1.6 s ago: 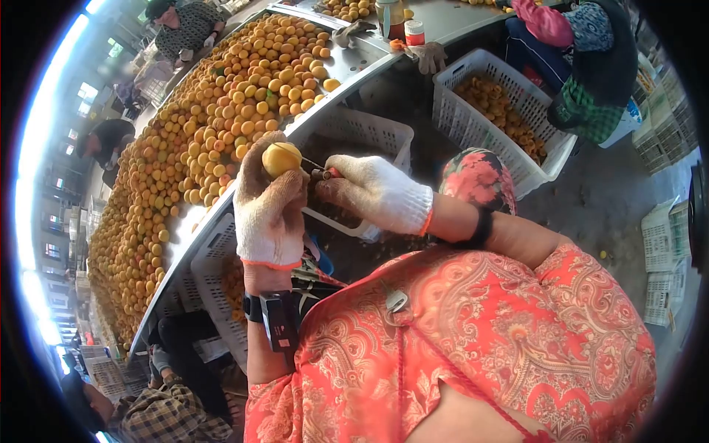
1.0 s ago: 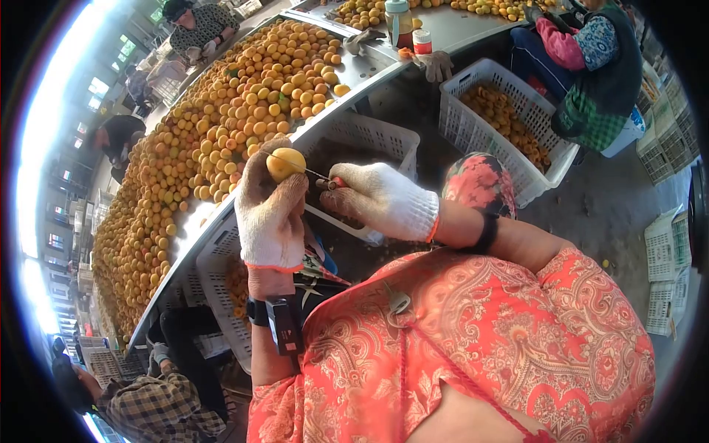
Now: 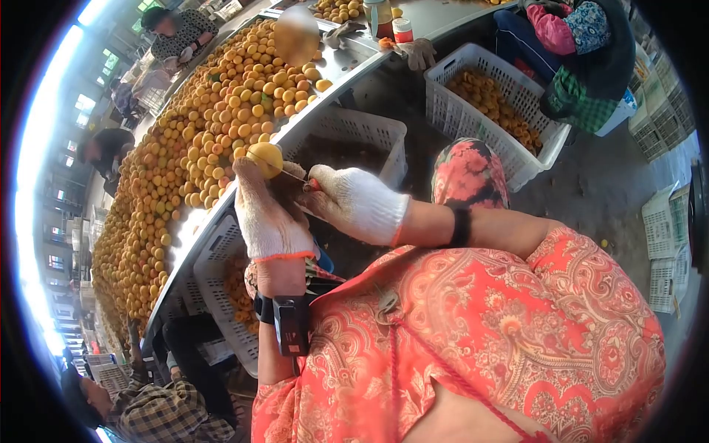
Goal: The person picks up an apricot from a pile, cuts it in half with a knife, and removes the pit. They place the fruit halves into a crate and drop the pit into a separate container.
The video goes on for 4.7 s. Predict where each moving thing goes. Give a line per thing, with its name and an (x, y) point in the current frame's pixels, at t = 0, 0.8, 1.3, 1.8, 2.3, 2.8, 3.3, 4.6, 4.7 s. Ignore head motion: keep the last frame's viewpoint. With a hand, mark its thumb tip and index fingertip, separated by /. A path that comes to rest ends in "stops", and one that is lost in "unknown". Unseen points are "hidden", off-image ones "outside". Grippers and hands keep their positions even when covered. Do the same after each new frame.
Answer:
red-handled knife: (306, 182) hidden hidden hidden (285, 143) (290, 146) (293, 134) (312, 229) (316, 233)
yellow apricot: (264, 159) (187, 288) (194, 277) hidden hidden hidden hidden hidden hidden
left hand: (241, 161)/(268, 154) (185, 290)/(203, 279) (186, 282)/(205, 267) (253, 226)/(249, 199) (283, 174)/(297, 158) (284, 159)/(311, 150) (279, 162)/(299, 153) (320, 203)/(345, 222) (321, 203)/(348, 217)
right hand: (305, 199)/(315, 192) (218, 284)/(235, 280) (235, 285)/(244, 281) (243, 189)/(255, 197) (279, 155)/(294, 160) (289, 156)/(297, 153) (288, 145)/(298, 153) (312, 226)/(320, 217) (314, 228)/(320, 218)

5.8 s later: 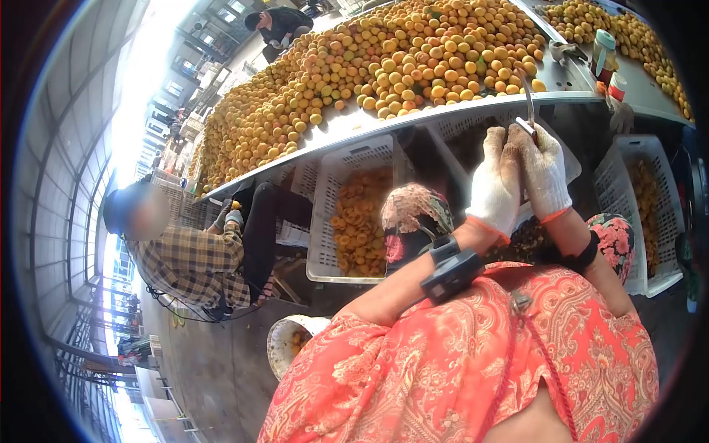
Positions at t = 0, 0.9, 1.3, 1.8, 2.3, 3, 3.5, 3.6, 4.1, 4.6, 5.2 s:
red-handled knife: (530, 124) (503, 151) (541, 123) (528, 165) (523, 171) (514, 161) (518, 166) (519, 168) (559, 143) (548, 138) (506, 162)
yellow apricot: hidden hidden (519, 167) (503, 146) (503, 145) (498, 138) (505, 144) (505, 146) (535, 165) (524, 172) hidden
left hand: (509, 148)/(508, 137) (492, 151)/(519, 169) (507, 151)/(530, 159) (506, 161)/(505, 128) (509, 157)/(503, 126) (479, 124)/(502, 128) (484, 127)/(512, 135) (482, 125)/(511, 136) (544, 169)/(550, 159) (516, 141)/(533, 151) (501, 160)/(523, 168)
right hand: (514, 129)/(509, 133) (502, 159)/(507, 148) (529, 132)/(533, 131) (526, 186)/(531, 181) (517, 189)/(526, 187) (511, 179)/(522, 172) (516, 183)/(526, 165) (517, 186)/(526, 170) (547, 144)/(553, 154) (537, 144)/(541, 145) (508, 181)/(522, 168)

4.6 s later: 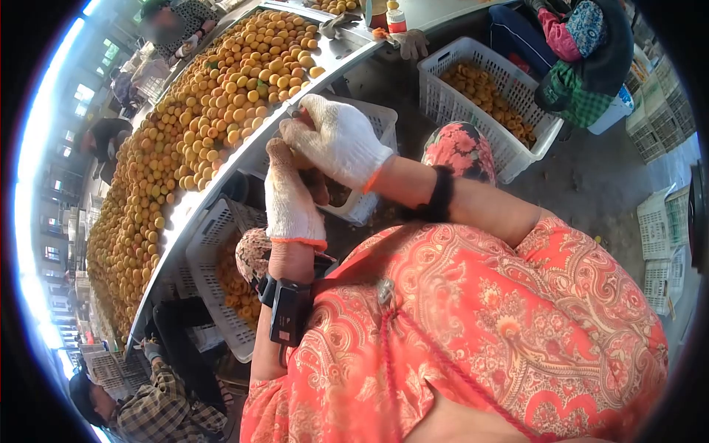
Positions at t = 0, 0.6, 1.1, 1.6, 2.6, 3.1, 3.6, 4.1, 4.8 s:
red-handled knife: (299, 113) (270, 164) (266, 122) (279, 209) (311, 125) (319, 57) (308, 69) (332, 37) (338, 44)
left hand: (275, 138)/(304, 133) (276, 163)/(308, 153) (260, 145)/(288, 126) (306, 177)/(331, 195) (271, 152)/(309, 144) (307, 156)/(310, 141) (309, 152)/(305, 140) (311, 158)/(310, 147) (323, 161)/(322, 152)
right hand: (286, 128)/(301, 123) (282, 178)/(288, 157) (272, 143)/(285, 131) (296, 201)/(289, 185) (290, 47)/(289, 69) (267, 66)/(280, 95) (264, 78)/(275, 106) (269, 48)/(273, 67) (298, 48)/(311, 80)

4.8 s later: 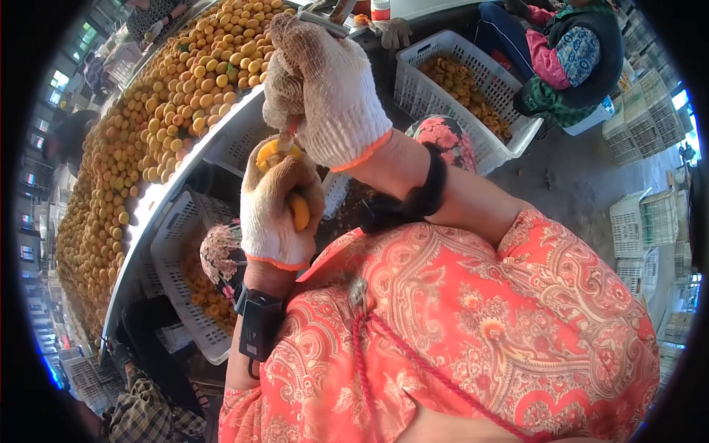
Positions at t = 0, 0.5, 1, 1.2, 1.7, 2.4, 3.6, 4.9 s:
red-handled knife: (329, 24) (326, 32) (319, 32) (313, 40) (313, 53) (303, 66) (249, 125) (332, 110)
yellow apricot: (277, 155) (280, 161) (276, 158) (277, 160) (287, 166) (258, 154) (199, 196) hidden
left hand: (298, 159)/(297, 148) (304, 167)/(294, 147) (305, 162)/(295, 145) (309, 169)/(299, 146) (300, 179)/(306, 151) (248, 141)/(272, 141) (180, 191)/(196, 187) (277, 57)/(289, 45)
right hand: (281, 26)/(292, 65) (282, 33)/(288, 66) (273, 35)/(279, 67) (278, 42)/(288, 78) (295, 61)/(308, 93) (272, 96)/(279, 97) (234, 152)/(235, 145) (333, 120)/(341, 122)

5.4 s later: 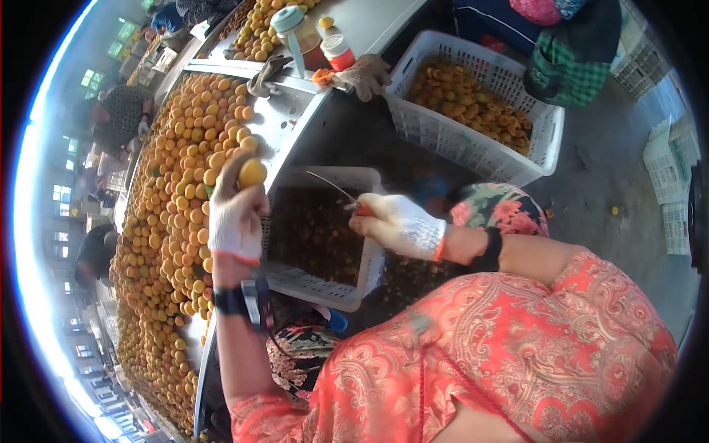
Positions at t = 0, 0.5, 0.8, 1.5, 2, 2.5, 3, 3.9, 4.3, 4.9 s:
red-handled knife: (354, 203) (333, 306) (330, 347) (324, 386) (328, 388) (326, 393) (305, 365) (322, 358) (319, 355) (314, 356)
yellow apricot: (251, 173) (281, 325) (273, 366) (269, 369) (270, 378) (256, 374) (268, 386) (276, 342) (287, 319) (283, 335)
left hand: (261, 192)/(254, 154) (295, 337)/(266, 291) (299, 377)/(252, 340) (296, 406)/(258, 375) (304, 408)/(224, 394) (275, 411)/(225, 379) (246, 406)/(268, 367) (287, 378)/(275, 354) (270, 353)/(291, 328) (265, 369)/(291, 346)
right hand: (353, 226)/(363, 222) (339, 332)/(350, 311) (338, 374)/(347, 350) (335, 400)/(335, 388) (334, 403)/(336, 384) (333, 405)/(329, 394) (324, 383)/(317, 352) (334, 375)/(330, 364) (327, 372)/(327, 361) (328, 372)/(335, 364)

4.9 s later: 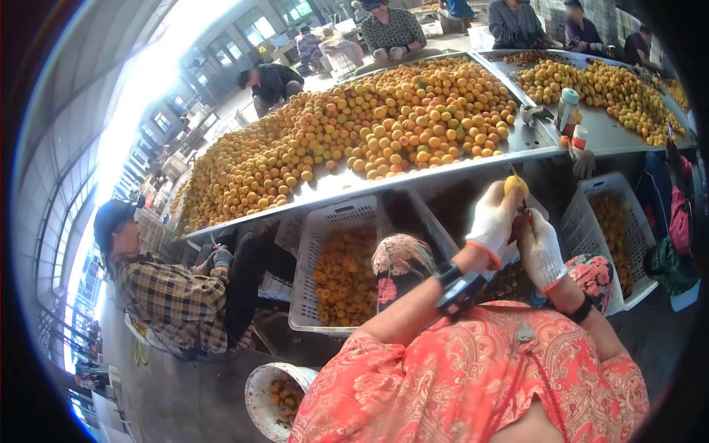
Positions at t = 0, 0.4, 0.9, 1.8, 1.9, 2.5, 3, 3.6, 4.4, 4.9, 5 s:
red-handled knife: (524, 205) (515, 221) (546, 169) (519, 181) (510, 191) (507, 226) (586, 173) (600, 179) (608, 176) (599, 179) (596, 178)
yellow apricot: (515, 187) (488, 189) (529, 196) hidden hidden hidden (516, 224) (531, 228) (545, 230) (542, 232) (538, 229)
left hand: (512, 180)/(520, 191) (476, 175)/(495, 187) (531, 200)/(533, 177) (503, 191)/(525, 194) (502, 197)/(528, 204) (514, 215)/(529, 231) (509, 200)/(534, 213) (532, 232)/(537, 223) (549, 231)/(550, 235) (551, 243)/(550, 236) (551, 243)/(548, 234)
right hand: (519, 221)/(518, 226) (515, 225)/(518, 226) (534, 175)/(530, 185) (515, 197)/(522, 193) (510, 205)/(517, 201) (514, 233)/(521, 222) (565, 174)/(563, 180) (584, 166)/(575, 184) (594, 166)/(592, 194) (581, 167)/(581, 198) (575, 165)/(576, 195)

